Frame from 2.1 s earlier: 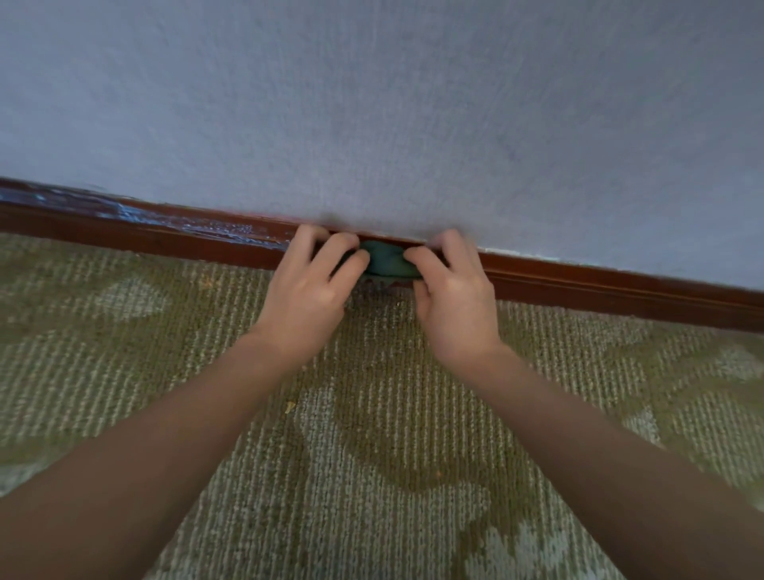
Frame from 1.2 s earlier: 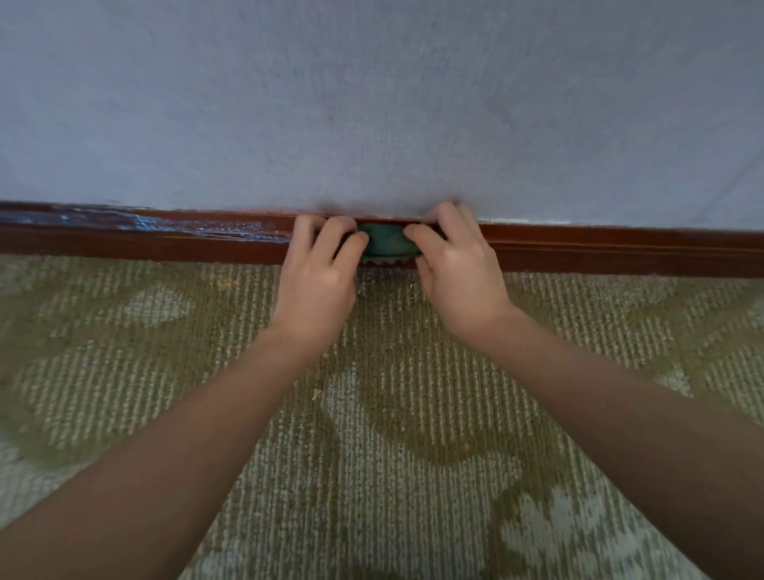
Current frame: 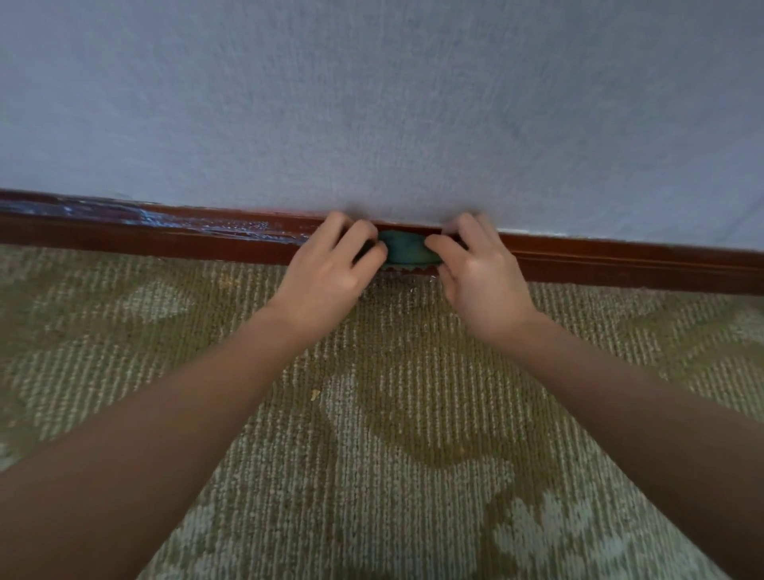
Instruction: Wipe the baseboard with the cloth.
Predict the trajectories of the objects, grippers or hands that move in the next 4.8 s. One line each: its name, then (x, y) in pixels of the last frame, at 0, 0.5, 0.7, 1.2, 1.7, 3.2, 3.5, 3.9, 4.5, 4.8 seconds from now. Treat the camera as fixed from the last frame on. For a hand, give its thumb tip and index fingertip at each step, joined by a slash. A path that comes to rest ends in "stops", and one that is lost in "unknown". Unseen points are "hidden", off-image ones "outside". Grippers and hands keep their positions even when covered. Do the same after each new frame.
green cleaning cloth: (407, 250) (363, 259) (356, 264) (352, 250) (350, 242) (305, 289) (319, 272) (335, 273) (314, 254) (275, 249)
left hand: (350, 249)/(367, 247) (317, 247)/(324, 262) (314, 252)/(319, 267) (300, 240)/(313, 252) (296, 241)/(311, 234) (233, 307)/(262, 283) (242, 293)/(273, 265) (267, 299)/(289, 283) (263, 248)/(266, 256) (221, 251)/(227, 252)
right hand: (453, 267)/(437, 246) (414, 278)/(401, 270) (402, 262)/(391, 268) (407, 262)/(388, 253) (399, 264)/(378, 241) (357, 305)/(330, 268) (368, 303)/(350, 274) (393, 299)/(372, 277) (367, 277)/(352, 263) (329, 272)/(315, 257)

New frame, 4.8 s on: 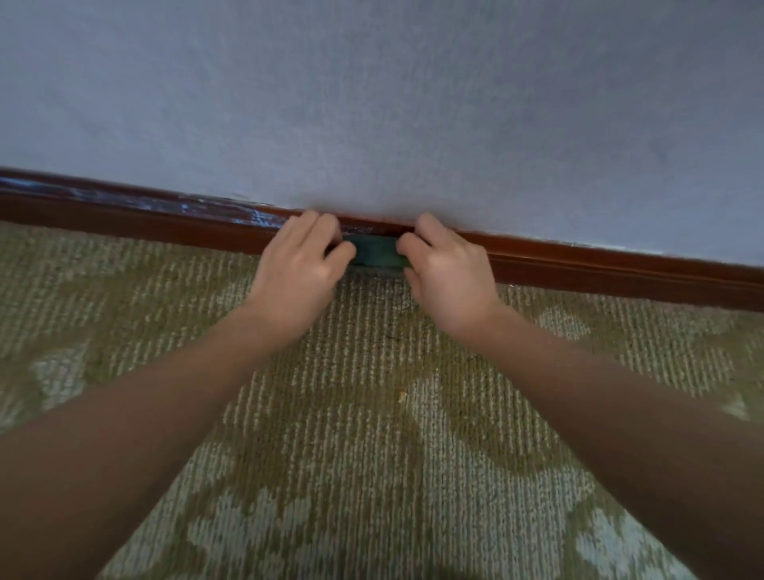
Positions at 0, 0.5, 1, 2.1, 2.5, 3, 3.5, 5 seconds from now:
green cleaning cloth: (376, 254) (380, 246) (408, 242) (385, 253) (357, 241) (380, 241) (349, 241) (352, 242)
left hand: (322, 253)/(331, 254) (318, 251)/(333, 243) (348, 250)/(364, 239) (326, 242)/(337, 250) (297, 231)/(309, 239) (324, 241)/(338, 231) (302, 231)/(312, 228) (305, 237)/(314, 239)
right hand: (424, 278)/(416, 264) (420, 267)/(412, 246) (449, 255)/(440, 238) (418, 276)/(413, 261) (400, 269)/(392, 255) (428, 264)/(409, 239) (398, 255)/(382, 235) (399, 268)/(387, 250)

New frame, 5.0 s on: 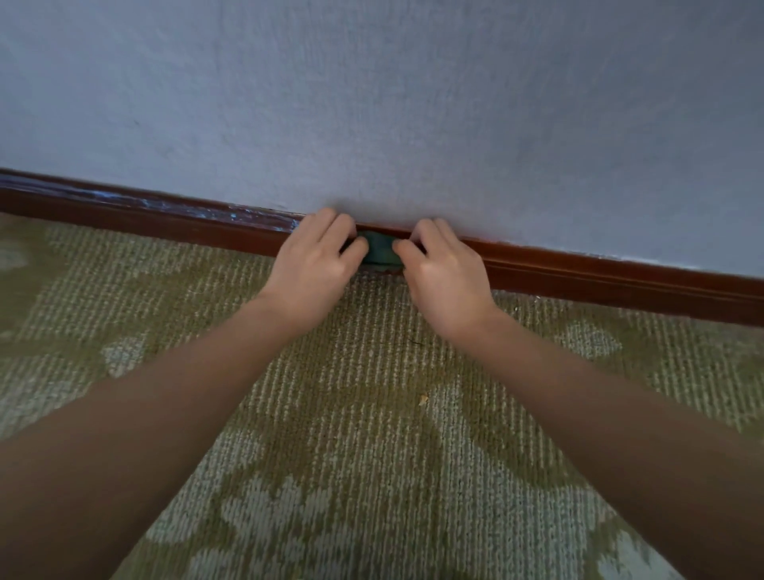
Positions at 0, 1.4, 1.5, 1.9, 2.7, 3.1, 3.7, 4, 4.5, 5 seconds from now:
green cleaning cloth: (380, 250) (333, 238) (317, 239) (324, 242) (323, 253) (326, 242) (292, 250) (287, 233) (273, 228) (286, 232)
left hand: (336, 244)/(345, 246) (286, 228)/(296, 222) (271, 227)/(282, 224) (280, 232)/(291, 226) (278, 230)/(284, 245) (284, 231)/(296, 229) (244, 233)/(258, 242) (236, 226)/(249, 220) (225, 226)/(239, 217) (241, 225)/(253, 219)
right hand: (424, 276)/(412, 258) (370, 262)/(362, 242) (353, 263)/(346, 244) (359, 273)/(349, 246) (360, 278)/(351, 264) (355, 262)/(349, 240) (336, 277)/(322, 261) (324, 256)/(313, 232) (305, 251)/(298, 234) (315, 255)/(309, 236)

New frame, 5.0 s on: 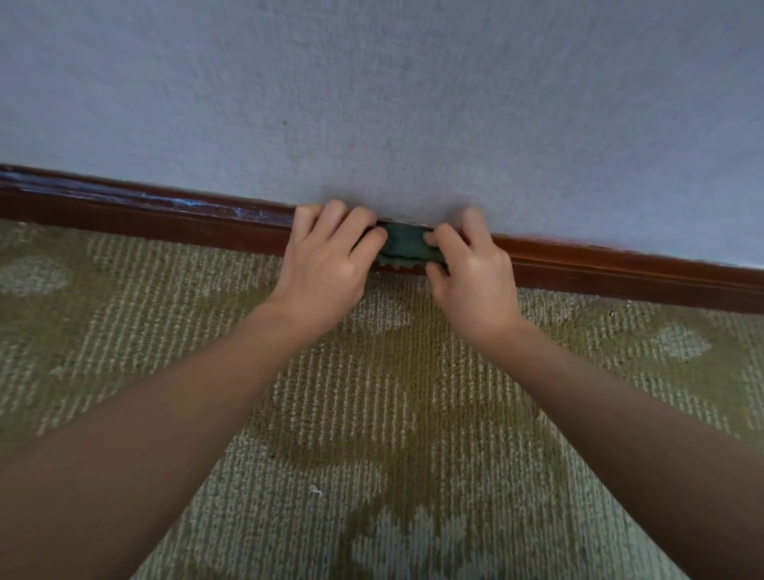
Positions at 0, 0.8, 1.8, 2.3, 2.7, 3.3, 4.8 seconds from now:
green cleaning cloth: (406, 244) (417, 272) (421, 240) (417, 241) (406, 246) (354, 240) (310, 231)
left hand: (358, 237)/(368, 229) (364, 266)/(373, 259) (342, 244)/(365, 221) (336, 252)/(354, 241) (325, 251)/(349, 239) (284, 254)/(298, 234) (251, 240)/(270, 223)
right hand: (433, 267)/(432, 248) (438, 294)/(441, 268) (443, 266)/(453, 247) (447, 255)/(447, 240) (437, 261)/(434, 244) (395, 255)/(389, 235) (342, 250)/(338, 228)

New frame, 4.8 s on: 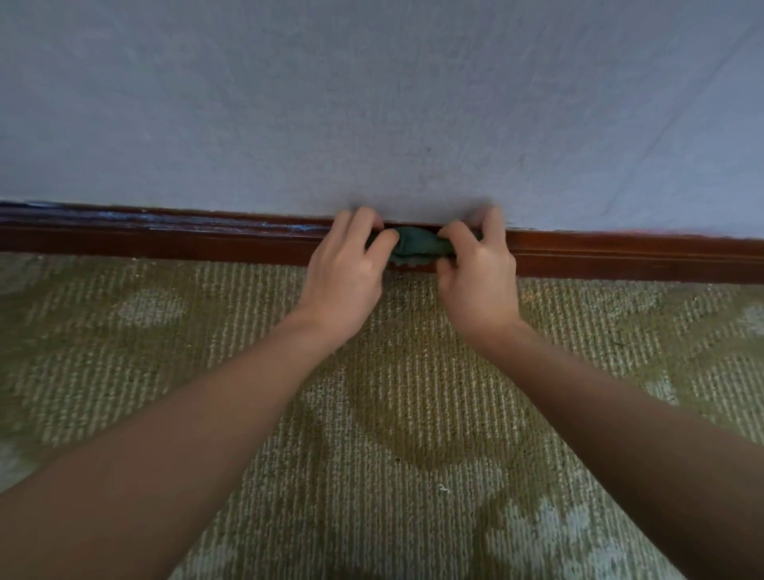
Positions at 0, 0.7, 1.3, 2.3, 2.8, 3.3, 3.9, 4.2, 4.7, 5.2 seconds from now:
green cleaning cloth: (418, 244) (423, 254) (423, 243) (374, 242) (368, 239) (383, 239) (384, 240) (363, 242) (358, 243) (355, 246)
left hand: (362, 258)/(380, 241) (363, 261)/(377, 257) (365, 264)/(380, 244) (319, 233)/(328, 233) (316, 229)/(322, 234) (353, 230)/(342, 232) (319, 262)/(333, 243) (329, 240)/(320, 240) (329, 234)/(318, 232) (303, 264)/(314, 244)
right hand: (448, 259)/(444, 239) (453, 273)/(447, 255) (457, 257)/(454, 236) (399, 264)/(395, 240) (404, 265)/(396, 245) (423, 264)/(410, 241) (421, 267)/(409, 240) (406, 271)/(393, 247) (398, 262)/(387, 249) (395, 264)/(383, 250)

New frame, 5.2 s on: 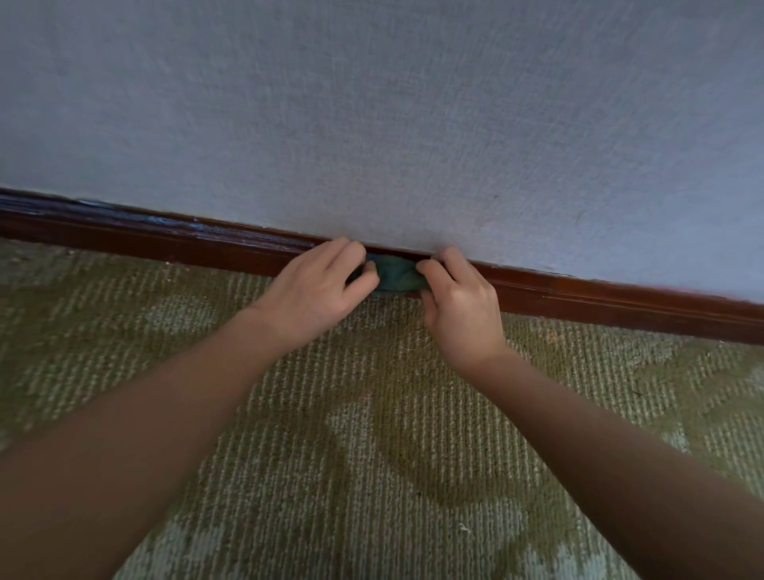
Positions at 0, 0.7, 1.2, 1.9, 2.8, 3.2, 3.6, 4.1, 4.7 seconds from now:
green cleaning cloth: (396, 274) (398, 271) (361, 267) (421, 277) (347, 264) (312, 274) (283, 272) (305, 250) (293, 254)
left hand: (342, 286)/(357, 268) (370, 262)/(356, 253) (302, 262)/(314, 255) (365, 274)/(375, 272) (278, 273)/(302, 255) (232, 286)/(256, 263) (205, 279)/(221, 270) (239, 257)/(240, 260) (227, 258)/(231, 255)
right hand: (433, 296)/(425, 280) (430, 290)/(422, 272) (392, 284)/(386, 259) (450, 291)/(441, 263) (385, 278)/(371, 264) (350, 294)/(340, 271) (324, 280)/(319, 258) (346, 280)/(338, 253) (333, 286)/(325, 259)

